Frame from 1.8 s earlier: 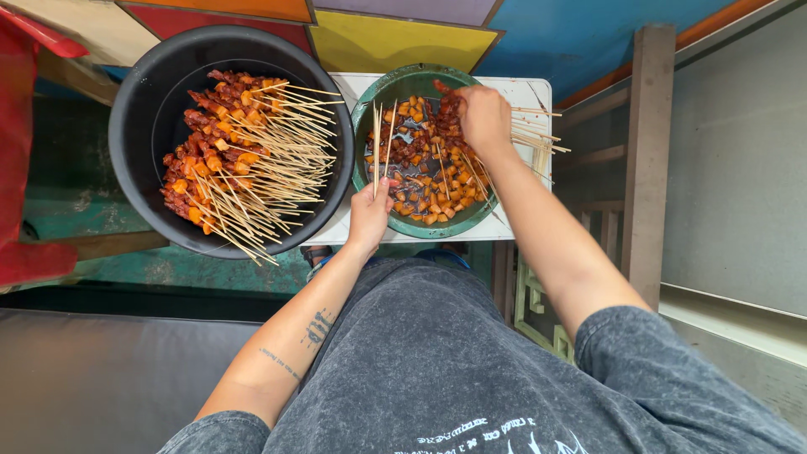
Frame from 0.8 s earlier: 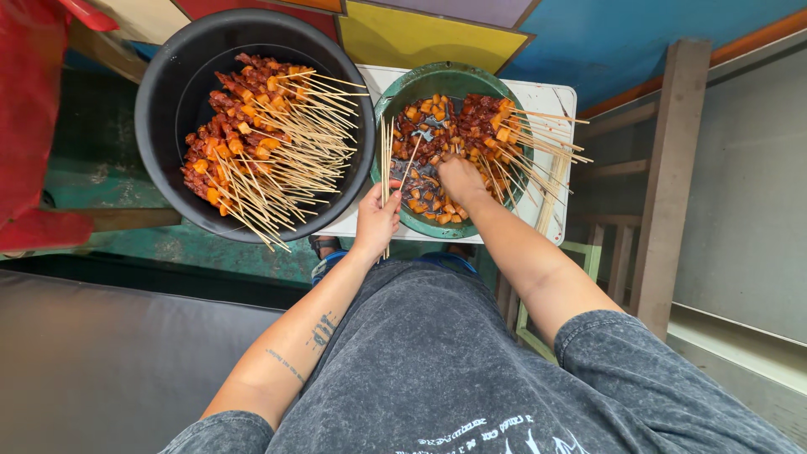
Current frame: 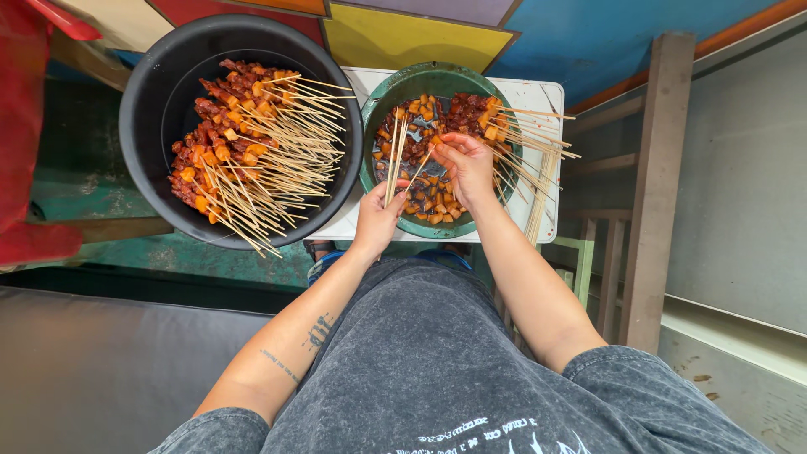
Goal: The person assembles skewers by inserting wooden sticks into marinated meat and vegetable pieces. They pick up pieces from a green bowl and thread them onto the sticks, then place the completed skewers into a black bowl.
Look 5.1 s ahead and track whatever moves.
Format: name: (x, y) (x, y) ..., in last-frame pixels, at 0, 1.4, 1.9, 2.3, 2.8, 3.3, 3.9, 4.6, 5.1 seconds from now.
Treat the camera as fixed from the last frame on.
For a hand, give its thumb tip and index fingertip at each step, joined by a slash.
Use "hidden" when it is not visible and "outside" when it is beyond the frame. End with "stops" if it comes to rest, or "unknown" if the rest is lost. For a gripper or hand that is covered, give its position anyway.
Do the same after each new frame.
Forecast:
bunch of bare wooden skewers: (396, 161) (373, 165) (373, 164) (377, 164) (380, 166) (380, 165) (399, 171) (412, 165) (407, 147)
wooden skewer with marinated meat: (419, 169) (399, 159) (400, 158) (403, 160) (407, 163) (409, 164) (424, 176) (433, 171) (430, 148)
left hand: (406, 194)/(411, 185) (389, 189)/(393, 191) (390, 190)/(393, 192) (391, 191)/(395, 193) (395, 193)/(398, 194) (395, 195)/(398, 196) (408, 202)/(412, 201) (422, 194)/(428, 193) (420, 177)/(424, 174)
right hand: (441, 147)/(445, 138) (436, 147)/(434, 142) (446, 138)/(441, 134) (441, 157)/(446, 152) (448, 159)/(446, 154) (440, 176)/(440, 166) (450, 151)/(445, 150) (456, 138)/(448, 138) (445, 142)/(433, 144)

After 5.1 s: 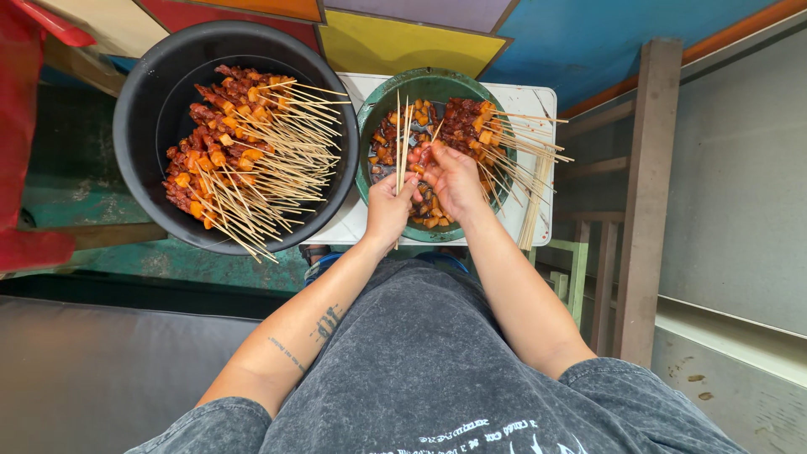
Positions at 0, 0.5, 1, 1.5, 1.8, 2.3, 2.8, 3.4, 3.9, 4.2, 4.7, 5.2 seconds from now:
bunch of bare wooden skewers: (402, 151) (406, 165) (412, 163) (412, 158) (415, 160) (407, 151) (360, 160) (366, 168) (367, 170) (391, 170) (406, 169) (405, 166)
wooden skewer with marinated meat: (425, 151) (431, 166) (433, 170) (434, 167) (437, 168) (428, 156) (380, 159) (383, 171) (388, 168) (413, 172) (426, 173) (426, 170)
left hand: (415, 180)/(420, 178) (417, 194)/(422, 192) (420, 195)/(428, 196) (422, 192)/(428, 191) (425, 191)/(431, 191) (420, 181)/(425, 178) (378, 184)/(383, 181) (380, 192)/(386, 192) (381, 196)/(387, 196) (401, 201)/(406, 199) (414, 197)/(419, 196) (417, 194)/(421, 193)
right hand: (440, 146)/(428, 148) (460, 128)/(452, 126) (458, 135)/(448, 140) (464, 130)/(456, 131) (460, 134)/(452, 138) (445, 139)/(434, 144) (415, 162)/(410, 145) (403, 178)/(404, 164) (409, 164)/(407, 159) (438, 144)/(430, 138) (449, 142)/(443, 138) (445, 147)/(437, 147)

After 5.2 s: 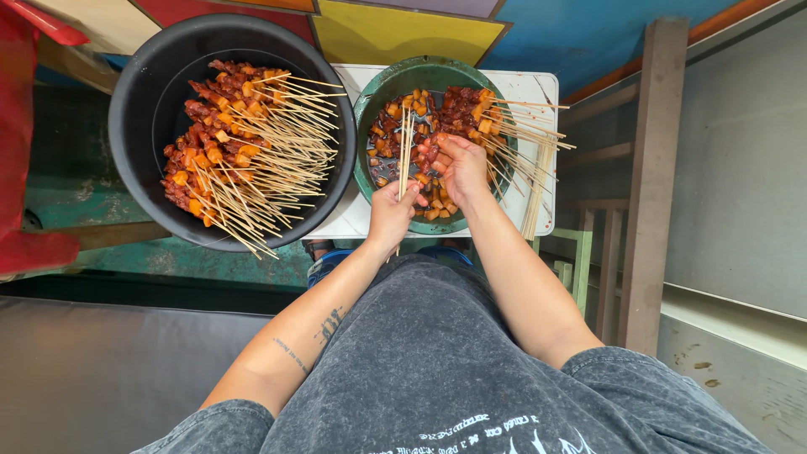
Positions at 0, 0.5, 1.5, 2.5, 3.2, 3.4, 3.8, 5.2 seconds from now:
bunch of bare wooden skewers: (405, 158) (397, 155) (387, 150) (390, 159) (396, 162) (393, 161) (394, 153) (376, 158)
wooden skewer with marinated meat: (425, 161) (421, 159) (489, 102) (502, 101) stops
wooden skewer with marinated meat: hidden hidden hidden (409, 156) (422, 165) (422, 166) (417, 155) (399, 154)
left hand: (417, 186)/(421, 185) (415, 181)/(418, 181) (389, 180)/(396, 183) (398, 190)/(401, 186) (407, 198)/(407, 196) (407, 196)/(402, 196) (406, 182)/(412, 181) (388, 188)/(395, 185)
right hand: (445, 137)/(437, 137) (425, 156)/(422, 153) (466, 104)/(460, 101) (455, 170)/(454, 165) (449, 129)/(444, 124) (448, 132)/(445, 124) (421, 155)/(421, 140) (436, 150)/(438, 138)

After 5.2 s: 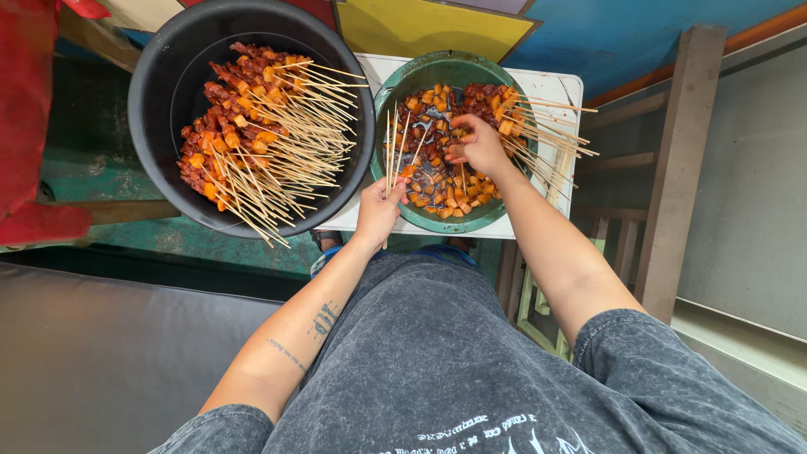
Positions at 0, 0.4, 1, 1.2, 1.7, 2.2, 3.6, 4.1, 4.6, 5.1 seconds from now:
bunch of bare wooden skewers: (393, 154) (392, 155) (418, 163) (426, 164) (422, 162) (420, 163) (418, 157) (422, 156) (419, 155) (394, 154)
wooden skewer with marinated meat: (417, 151) (417, 152) (442, 163) (448, 165) (446, 166) (446, 171) (447, 159) (450, 161) (442, 163) (418, 155)
left hand: (403, 185)/(410, 182) (403, 186)/(409, 183) (422, 194)/(429, 190) (429, 195)/(434, 192) (430, 193)/(438, 193) (434, 194)/(439, 196) (432, 188)/(434, 191) (436, 189)/(438, 192) (434, 185)/(436, 189) (413, 177)/(416, 180)
right hand: (454, 149)/(457, 137) (435, 147)/(449, 142) (469, 130)/(461, 127) (474, 128)/(469, 125) (473, 129)/(465, 128) (465, 139)/(457, 141) (477, 117)/(471, 117) (478, 119)/(474, 117) (458, 138)/(450, 137) (440, 133)/(434, 134)

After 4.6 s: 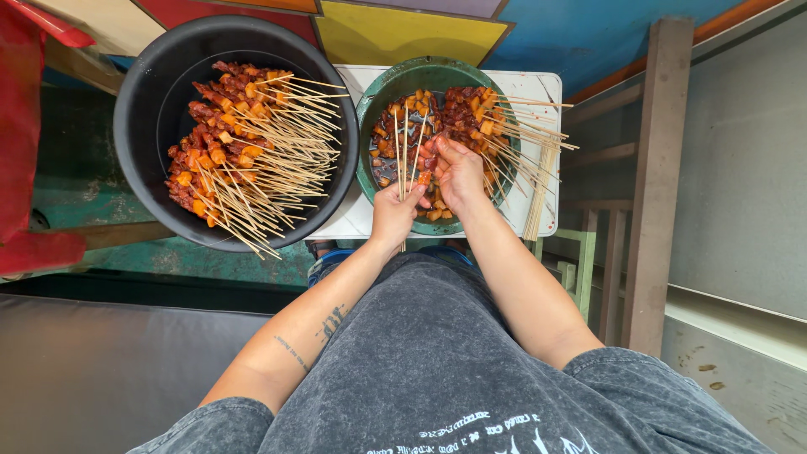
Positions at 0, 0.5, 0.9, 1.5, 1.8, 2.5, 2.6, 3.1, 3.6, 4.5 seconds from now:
bunch of bare wooden skewers: (406, 158) (382, 159) (367, 159) (398, 159) (407, 158) (409, 158) (405, 154) (399, 155) (388, 154) (385, 162)
wooden skewer with marinated meat: (429, 164) (405, 158) (394, 157) (427, 162) (435, 161) (436, 158) (431, 155) (427, 152) (491, 98) (504, 102)
left hand: (423, 186)/(425, 190) (401, 180)/(405, 183) (388, 183)/(392, 188) (412, 191)/(416, 193) (421, 188)/(425, 190) (423, 187)/(426, 190) (421, 185)/(425, 187) (419, 187)/(423, 189) (399, 182)/(411, 186) (396, 194)/(399, 185)
right hand: (443, 139)/(436, 139) (426, 135)/(420, 137) (420, 167)/(415, 156) (452, 123)/(446, 124) (461, 123)/(455, 123) (453, 140)/(447, 139) (438, 155)/(434, 151) (426, 163)/(424, 162) (474, 106)/(457, 87) (439, 157)/(439, 159)

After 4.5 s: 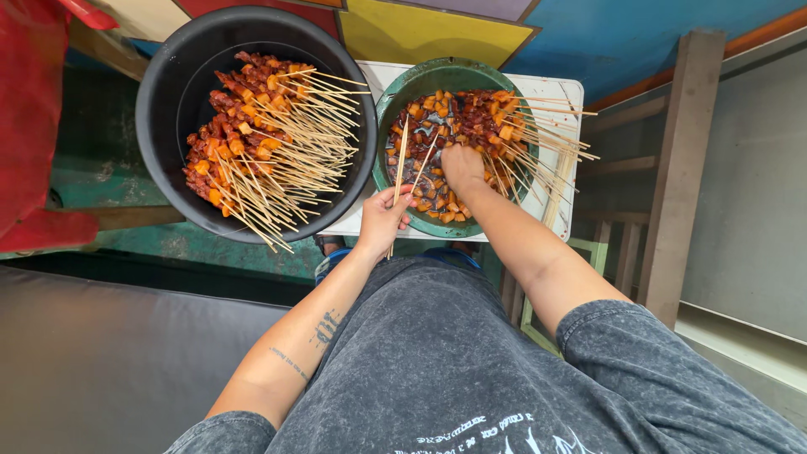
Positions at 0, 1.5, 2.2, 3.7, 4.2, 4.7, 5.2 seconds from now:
bunch of bare wooden skewers: (401, 164) (400, 150) (395, 155) (429, 158) (420, 149) (402, 157) (406, 159)
wooden skewer with an orange cube: (425, 161) (419, 149) (414, 157) (444, 170) (438, 154) (420, 157) (424, 160)
left hand: (410, 197)/(414, 188) (408, 181)/(412, 172) (404, 188)/(409, 180) (431, 191)/(439, 188) (425, 181)/(431, 178) (408, 188)/(414, 189) (411, 193)/(416, 190)
right hand: (454, 160)/(453, 163) (448, 146)/(440, 136) (444, 139)/(429, 130) (462, 143)/(457, 140) (466, 139)/(461, 135) (439, 142)/(438, 141) (441, 136)/(437, 134)

